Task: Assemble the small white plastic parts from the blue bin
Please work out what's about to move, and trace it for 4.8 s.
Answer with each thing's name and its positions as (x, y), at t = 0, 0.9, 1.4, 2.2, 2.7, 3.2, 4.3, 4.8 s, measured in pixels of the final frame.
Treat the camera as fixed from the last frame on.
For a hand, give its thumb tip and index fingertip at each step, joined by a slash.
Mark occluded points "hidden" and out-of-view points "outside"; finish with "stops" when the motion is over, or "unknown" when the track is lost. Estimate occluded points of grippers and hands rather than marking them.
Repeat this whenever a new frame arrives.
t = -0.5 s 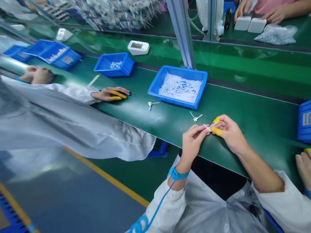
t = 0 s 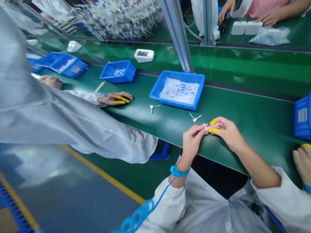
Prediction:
small white plastic connector with tubes: (195, 120) (198, 122) (195, 126) (213, 96) (210, 95) stops
left hand: (207, 129)/(208, 128) (198, 124)/(201, 121) (199, 129)/(198, 121) (185, 93)/(187, 90) (185, 91)/(186, 91) (196, 88)/(198, 86) (204, 99)/(205, 99) (204, 99)/(205, 99)

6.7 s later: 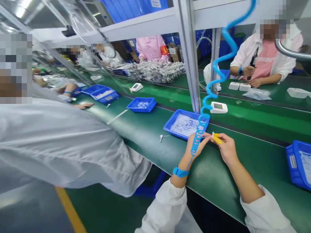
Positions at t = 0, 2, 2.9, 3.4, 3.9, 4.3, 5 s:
small white plastic connector with tubes: (213, 136) outside stops
small white plastic connector with tubes: (162, 137) (200, 163) (215, 145) (214, 144) (212, 146) (206, 153) (206, 154)
left hand: (210, 137)/(211, 138) (195, 162)/(197, 159) (193, 131)/(195, 129) (197, 130)/(195, 130) (198, 137)/(199, 136) (202, 152)/(202, 151) (206, 154)/(204, 153)
right hand: (212, 138)/(213, 136) (282, 210)/(282, 196) (216, 145)/(215, 141) (216, 144)/(216, 141) (214, 147)/(214, 143) (207, 155)/(207, 150) (207, 156)/(206, 152)

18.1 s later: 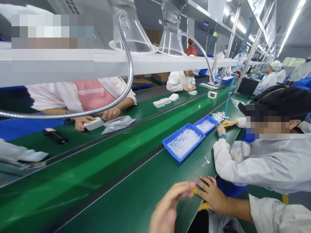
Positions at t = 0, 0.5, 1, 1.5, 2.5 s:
right hand: (198, 210)/(192, 191) (199, 209)/(193, 193) (200, 210)/(195, 197) (205, 210)/(196, 198) (202, 204)/(198, 192)

